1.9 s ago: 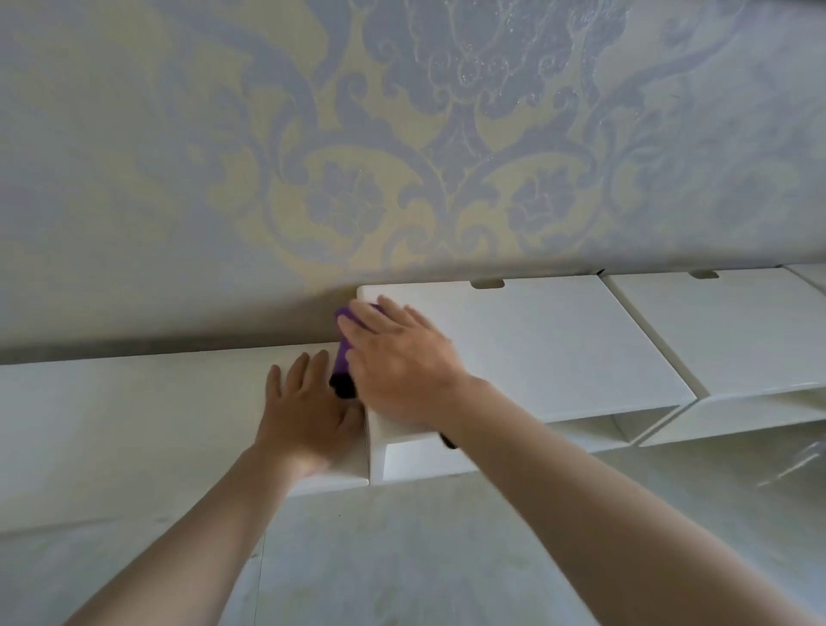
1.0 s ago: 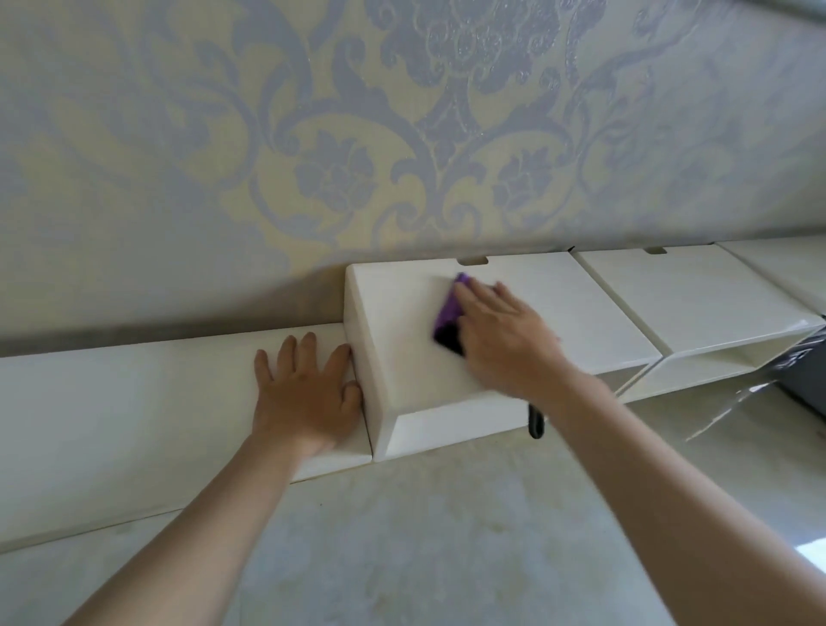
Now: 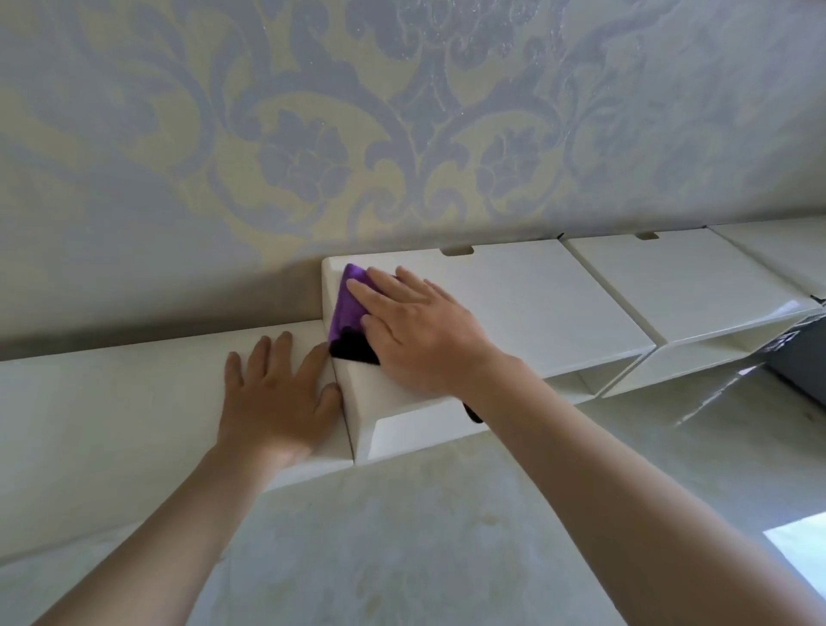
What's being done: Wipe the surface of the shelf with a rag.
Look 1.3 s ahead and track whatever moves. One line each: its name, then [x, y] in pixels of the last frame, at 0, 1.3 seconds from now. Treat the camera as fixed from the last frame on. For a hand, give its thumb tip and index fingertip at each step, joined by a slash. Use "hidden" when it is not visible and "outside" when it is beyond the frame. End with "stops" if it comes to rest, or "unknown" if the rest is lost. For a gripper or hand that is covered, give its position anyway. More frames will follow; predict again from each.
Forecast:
purple and black rag: [366, 316] [496, 275]
left hand: [329, 381]/[323, 340] [328, 398]/[301, 338]
right hand: [368, 311]/[354, 277] [492, 270]/[485, 244]

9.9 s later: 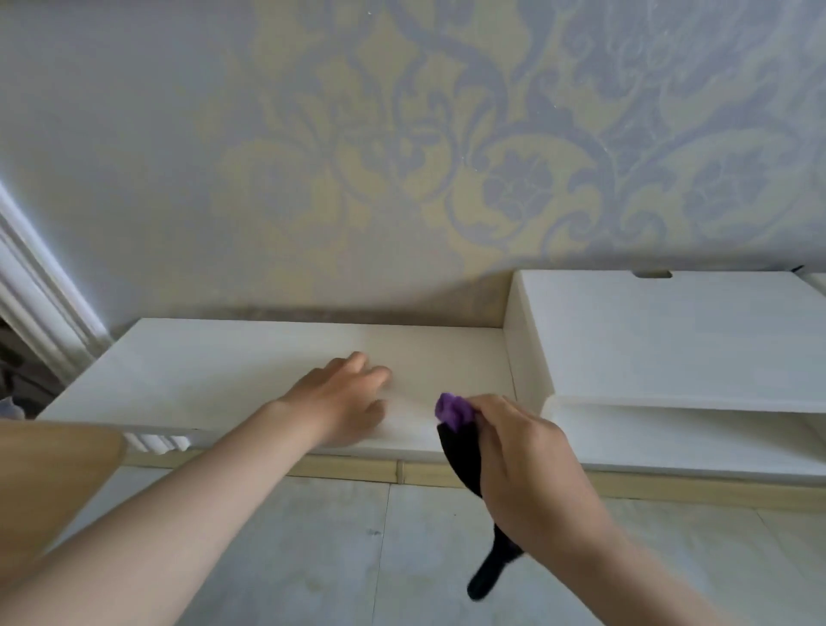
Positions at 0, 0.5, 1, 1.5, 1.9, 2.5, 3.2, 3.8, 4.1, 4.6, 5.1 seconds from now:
purple and black rag: [467, 449] [361, 385] [471, 347] [425, 358] [376, 416] [465, 380] [357, 359] [342, 368] [255, 355] [355, 349] [171, 339]
left hand: [375, 396]/[377, 391] [327, 391]/[313, 353] [325, 390]/[313, 353] [328, 392]/[314, 355] [330, 392]/[315, 355] [326, 397]/[312, 357] [328, 397]/[314, 354] [390, 379]/[372, 347] [296, 338]/[262, 328] [377, 358]/[361, 333] [198, 333]/[172, 331]
right hand: [477, 419]/[455, 427] [335, 402]/[336, 380] [464, 353]/[468, 349] [420, 362]/[423, 336] [362, 452]/[356, 400] [453, 402]/[461, 351] [342, 368]/[338, 336] [447, 373]/[441, 357] [444, 369]/[445, 340] [440, 368]/[443, 336] [441, 371]/[442, 345]

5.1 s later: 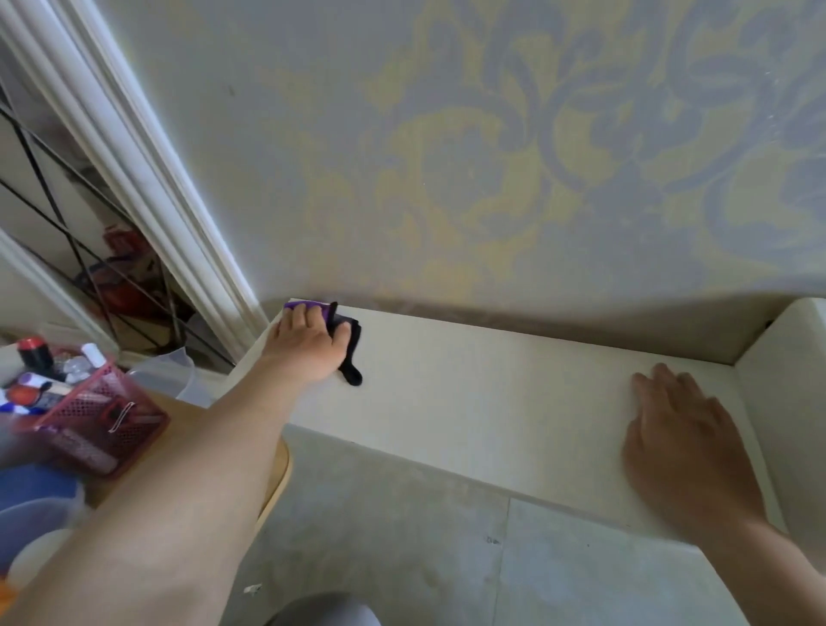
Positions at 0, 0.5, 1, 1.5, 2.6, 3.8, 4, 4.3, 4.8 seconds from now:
purple and black rag: [318, 325] [484, 367] [324, 323] [338, 355] [267, 363] [351, 374] [374, 390] [367, 380] [463, 404]
left hand: [344, 323]/[317, 315] [526, 382]/[485, 338] [348, 315]/[316, 308] [378, 348]/[328, 332] [329, 352]/[261, 361] [403, 371]/[332, 358] [416, 391]/[355, 369] [413, 382]/[359, 356] unknown
right hand: [642, 419]/[638, 378] [643, 419]/[638, 377] [645, 420]/[636, 378] [643, 423]/[636, 390] [646, 424]/[636, 392] [644, 422]/[640, 401] [644, 420]/[638, 395] [640, 418]/[638, 389] [654, 408]/[631, 389]

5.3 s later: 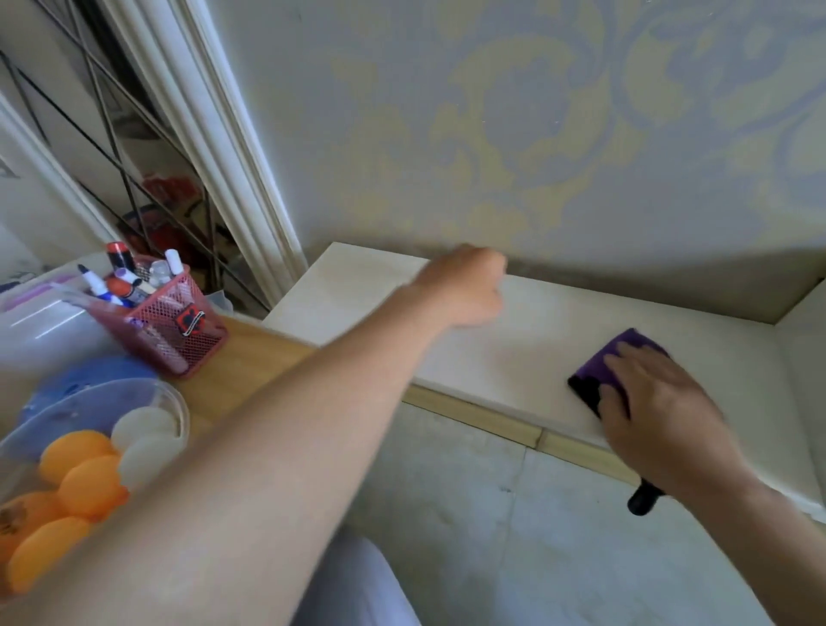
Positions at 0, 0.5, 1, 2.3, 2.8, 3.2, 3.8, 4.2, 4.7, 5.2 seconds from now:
purple and black rag: [625, 374] [384, 333] [389, 330] [545, 331] [359, 321] [699, 384] [552, 313] [357, 275] [370, 322] [399, 331]
left hand: [479, 289]/[487, 292] [311, 287]/[296, 287] [307, 295]/[303, 299] [313, 296]/[308, 305] [315, 268]/[289, 277] [323, 273]/[288, 277] [311, 269]/[281, 273] [303, 261]/[278, 264] [302, 259]/[286, 267] [308, 260]/[290, 268]
right hand: [617, 388]/[615, 387] [366, 331]/[365, 317] [388, 333]/[371, 320] [539, 345]/[547, 346] [350, 323]/[346, 296] [682, 371]/[693, 347] [544, 315]/[554, 301] [325, 295]/[327, 261] [359, 325]/[355, 321] [395, 339]/[381, 323]

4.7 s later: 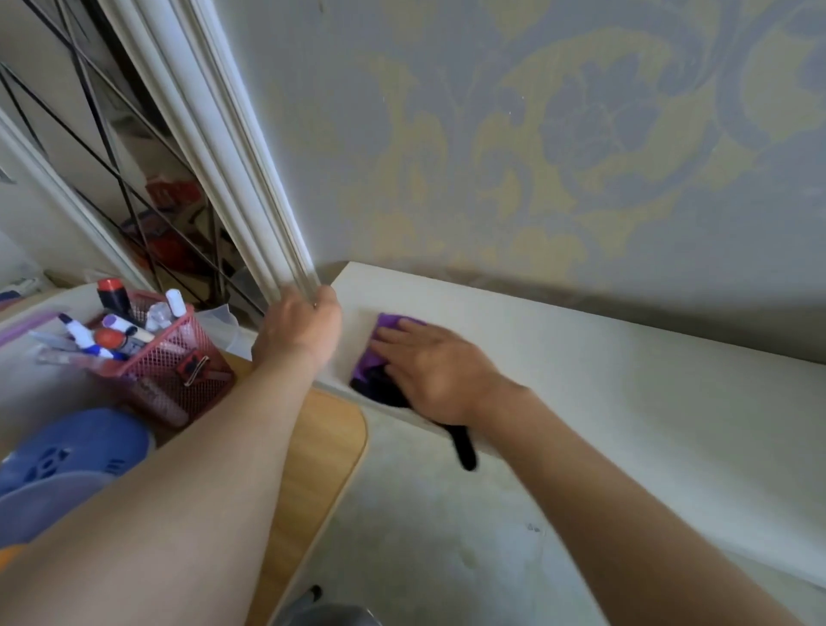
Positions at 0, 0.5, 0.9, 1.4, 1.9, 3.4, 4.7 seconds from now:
purple and black rag: [395, 361] [429, 372] [434, 379] [477, 385] [761, 413] [707, 443] [263, 480]
left hand: [316, 286]/[297, 293] [324, 288]/[302, 294] [325, 289]/[302, 295] [329, 291]/[303, 293] [340, 299]/[307, 299] [682, 380]/[715, 339] [260, 378]/[236, 392]
right hand: [384, 369]/[377, 356] [425, 383]/[407, 361] [431, 389]/[408, 364] [482, 404]/[459, 367] [753, 423]/[753, 379] [762, 459]/[725, 444] [293, 437]/[303, 442]

